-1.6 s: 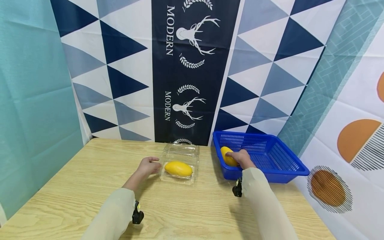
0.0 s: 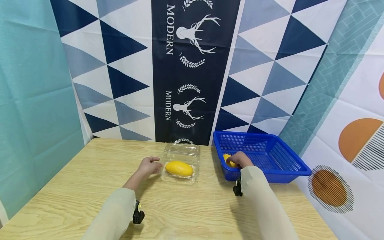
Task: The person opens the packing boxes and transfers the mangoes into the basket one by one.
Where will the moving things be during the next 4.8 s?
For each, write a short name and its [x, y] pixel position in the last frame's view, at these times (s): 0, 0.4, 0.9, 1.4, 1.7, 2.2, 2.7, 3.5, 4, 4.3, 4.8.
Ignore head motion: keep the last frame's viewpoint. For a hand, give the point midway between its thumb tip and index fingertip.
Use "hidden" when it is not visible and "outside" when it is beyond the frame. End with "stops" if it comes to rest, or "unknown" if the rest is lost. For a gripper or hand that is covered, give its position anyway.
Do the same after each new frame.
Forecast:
right hand: [237, 163] [239, 159] [236, 150] [234, 141] [230, 138] [222, 137] [214, 139] [202, 146] [197, 154] [193, 157] [190, 159]

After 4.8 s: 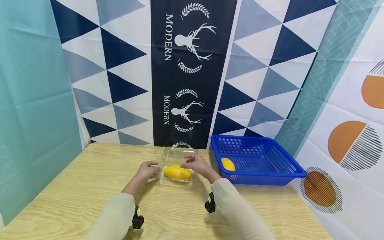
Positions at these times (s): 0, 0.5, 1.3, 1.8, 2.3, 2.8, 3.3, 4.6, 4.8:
yellow mango: [178, 173] [178, 173] [177, 173] [177, 173] [179, 169] [182, 162] [189, 157] [201, 147] [204, 147]
right hand: [188, 162] [184, 165] [181, 171] [181, 171] [183, 166] [187, 160] [194, 155] [207, 145] [210, 144]

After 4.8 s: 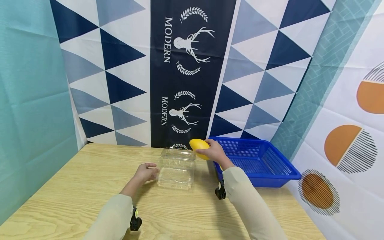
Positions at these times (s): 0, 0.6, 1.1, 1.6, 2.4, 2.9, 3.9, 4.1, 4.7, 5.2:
yellow mango: [201, 149] [211, 149] [216, 149] [221, 150] [229, 154] [233, 157] [236, 161] [236, 162] stops
right hand: [207, 146] [217, 145] [223, 145] [228, 147] [235, 151] [239, 155] [242, 159] [243, 160] [242, 164] [243, 168]

